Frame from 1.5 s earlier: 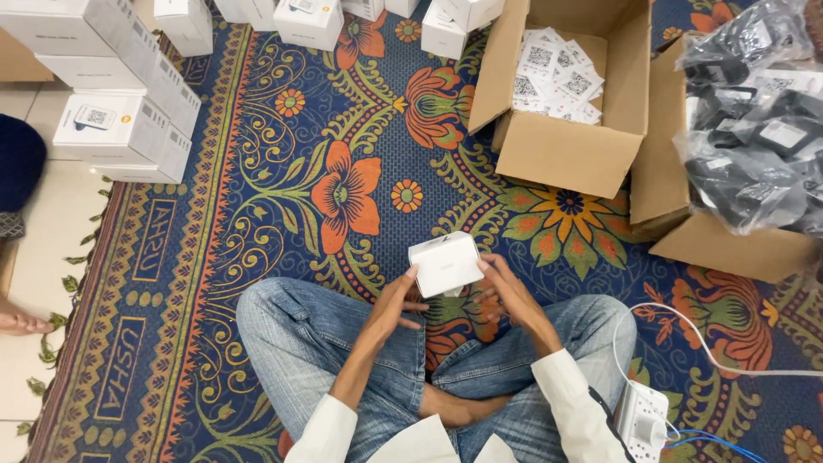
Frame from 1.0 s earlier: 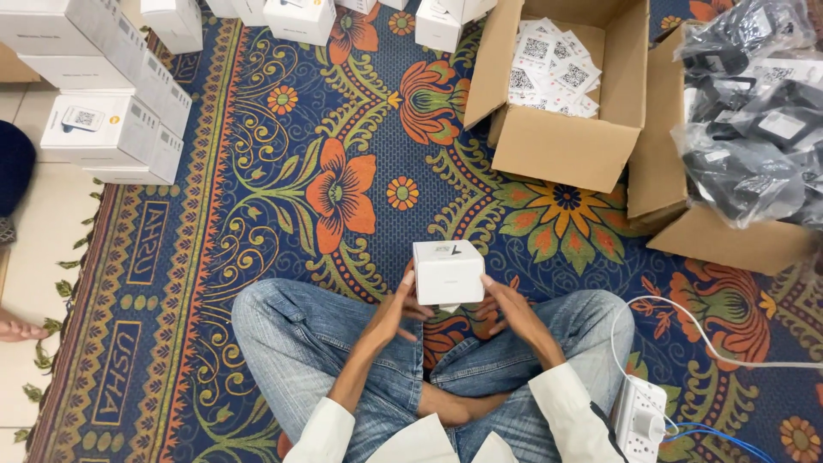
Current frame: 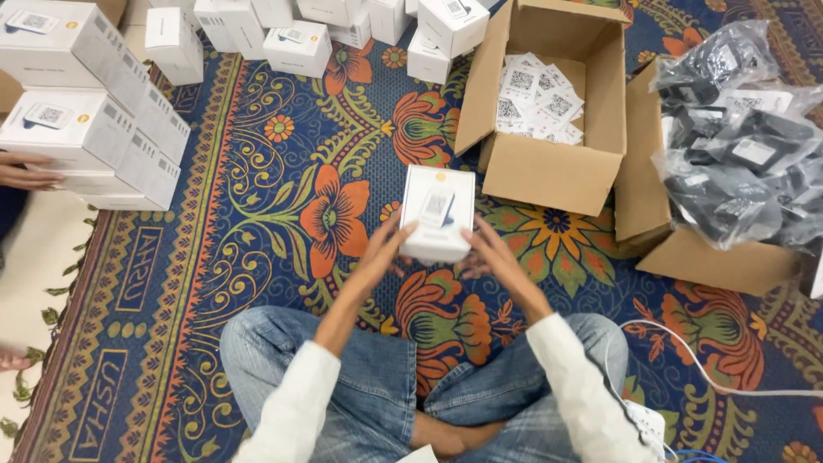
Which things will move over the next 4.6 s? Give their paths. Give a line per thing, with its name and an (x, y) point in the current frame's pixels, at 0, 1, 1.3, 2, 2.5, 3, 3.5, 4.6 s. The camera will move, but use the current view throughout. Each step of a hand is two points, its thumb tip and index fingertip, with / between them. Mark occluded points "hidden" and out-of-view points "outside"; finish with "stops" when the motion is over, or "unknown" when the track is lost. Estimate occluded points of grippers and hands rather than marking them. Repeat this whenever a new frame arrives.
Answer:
white product box: (437, 213) (442, 26) stops
white product box: (67, 130) (67, 130) (67, 130) (67, 130) (59, 123) (198, 172) (320, 212) (225, 247)
white product box: (103, 167) (103, 167) (103, 167) (103, 167) (107, 171) (238, 216) (336, 253) (263, 282)
white product box: (132, 193) (132, 193) (132, 193) (132, 193) (138, 196) (260, 233) (348, 271) (285, 295)
left hand: (410, 226)/(401, 208) (438, 310)/(430, 280) (420, 296)/(411, 268) (27, 163)/(43, 159) (15, 173)/(85, 180) (153, 224)/(203, 226) (264, 237)/(305, 264) (314, 321)/(338, 311)
right hand: (468, 233)/(472, 215) (425, 322)/(423, 286) (410, 303)/(403, 272) (186, 205)/(189, 177) (136, 152)/(153, 149) (276, 186)/(280, 192) (382, 230)/(374, 235) (300, 239)/(305, 221)

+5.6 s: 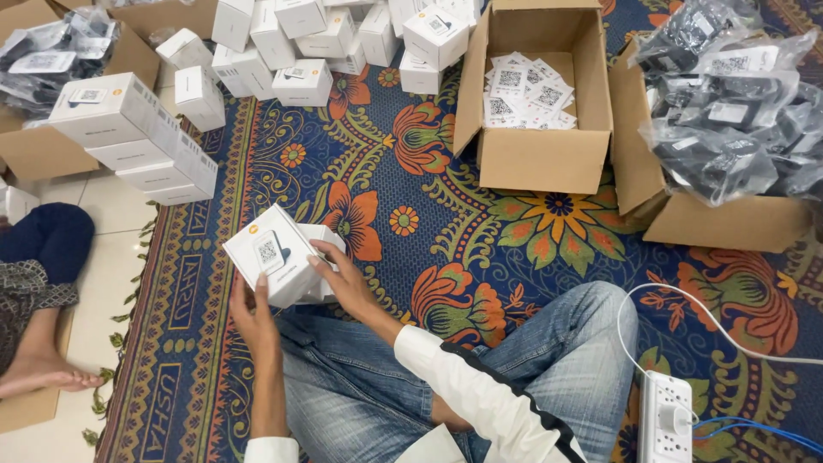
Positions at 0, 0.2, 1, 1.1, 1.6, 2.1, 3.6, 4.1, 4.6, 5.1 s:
white product box: (273, 255) (287, 248) (457, 275) (457, 272) (451, 272) (454, 281) (452, 284) (457, 276) (455, 275) (454, 290)
QR code card: hidden hidden hidden hidden hidden hidden (454, 302) (540, 128) (517, 106) (517, 106)
QR code payment device: hidden hidden hidden hidden hidden hidden hidden (464, 287) (458, 283) (456, 304)
left hand: (263, 278)/(248, 267) (284, 282)/(265, 269) (447, 304)/(431, 278) (444, 299)/(429, 280) (437, 300)/(429, 288) (433, 298)/(428, 294) (442, 332)/(429, 290) (523, 186)/(502, 123) (440, 280)/(431, 257) (452, 295)/(438, 270)
right hand: (311, 261)/(311, 240) (323, 252)/(333, 244) (490, 290)/(492, 280) (491, 285)/(489, 277) (483, 292)/(488, 289) (483, 292)/(488, 290) (485, 325)/(467, 303) (573, 164)/(562, 139) (467, 293)/(463, 264) (458, 282)/(462, 267)

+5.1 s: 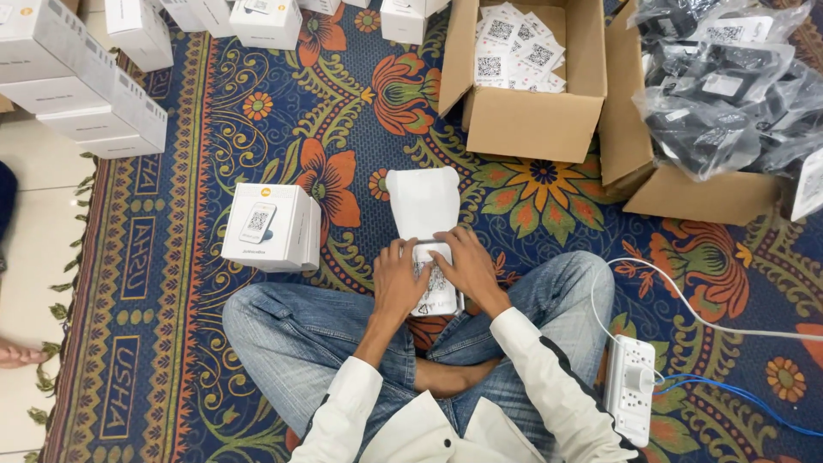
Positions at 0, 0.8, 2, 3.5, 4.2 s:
white product box: (432, 264) (436, 268) (470, 233) (434, 263) (429, 263)
QR code payment device: (435, 279) (439, 290) (751, 111) hidden hidden
left hand: (428, 266)/(413, 240) (428, 266)/(423, 264) (678, 162)/(666, 130) (412, 276)/(413, 249) (411, 249)/(394, 211)
right hand: (434, 253)/(438, 237) (457, 265)/(451, 242) (681, 176)/(782, 133) (448, 271)/(450, 241) (452, 247)/(462, 207)

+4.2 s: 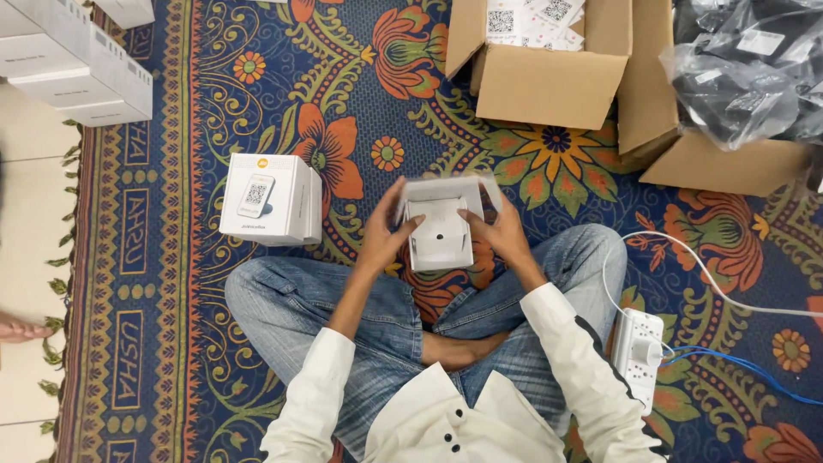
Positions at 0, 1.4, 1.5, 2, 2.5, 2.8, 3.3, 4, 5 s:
white product box: (440, 231) (445, 212) (445, 209) (443, 224) (442, 231) (443, 235) (443, 235) (447, 231) (444, 224)
left hand: (420, 217)/(402, 178) (401, 198)/(407, 207) (400, 198)/(405, 207) (423, 217)/(412, 214) (420, 251)/(408, 238) (418, 261)/(412, 254) (419, 260)/(412, 255) (426, 254)/(407, 220) (424, 237)/(409, 210)
right hand: (462, 215)/(474, 174) (491, 191)/(481, 183) (489, 194)/(481, 185) (471, 217)/(474, 192) (468, 248)/(478, 226) (468, 257)/(476, 240) (471, 256)/(476, 232) (467, 258)/(481, 212) (469, 238)/(476, 209)

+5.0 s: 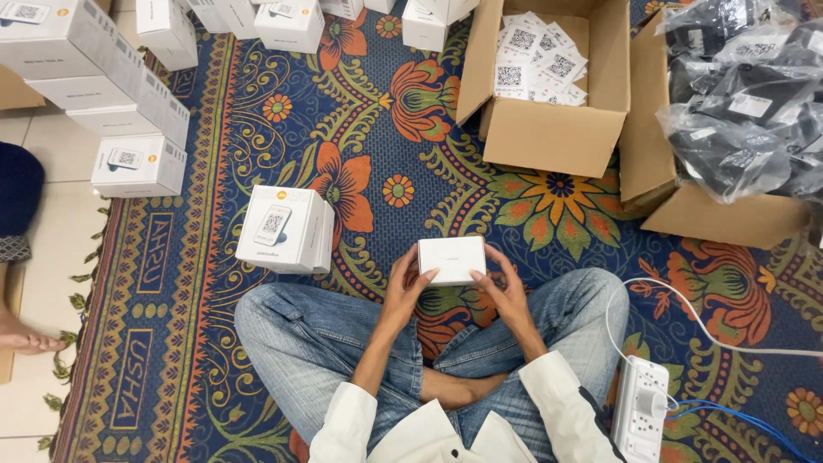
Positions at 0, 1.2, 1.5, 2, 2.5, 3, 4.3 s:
white product box: (282, 228) (282, 228) (282, 228) (292, 204) (427, 244) (457, 279) (452, 288)
left hand: (431, 273)/(417, 246) (459, 85)/(445, 42) (375, 215)/(362, 183) (254, 210)/(257, 210) (426, 305)/(405, 243) (451, 310)/(441, 264) (396, 281)/(408, 279)
right hand: (475, 275)/(483, 247) (467, 95)/(464, 75) (411, 228)/(406, 212) (315, 224)/(323, 198) (473, 250)/(445, 267) (478, 294)/(484, 286) (482, 277)/(487, 266)

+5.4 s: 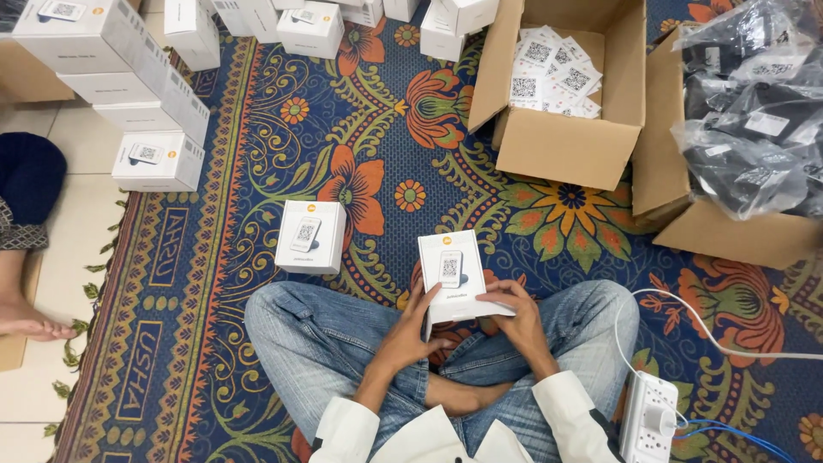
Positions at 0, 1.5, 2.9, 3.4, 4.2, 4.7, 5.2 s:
white product box: (453, 277) (459, 255) (453, 263) (452, 283) (456, 286) (465, 301) (468, 298)
QR code payment device: hidden hidden (456, 272) (451, 297) (455, 299) (464, 319) (484, 266)
left hand: (452, 349)/(440, 282) (440, 292)/(429, 269) (437, 287)/(425, 256) (435, 276)/(424, 263) (451, 298)/(438, 263) (463, 302)/(445, 286) (442, 246)/(451, 249)
right hand: (487, 312)/(479, 293) (484, 214)/(528, 170) (466, 262)/(465, 238) (471, 280)/(473, 262) (464, 286)/(468, 264) (471, 283)/(470, 263) (485, 307)/(504, 251)

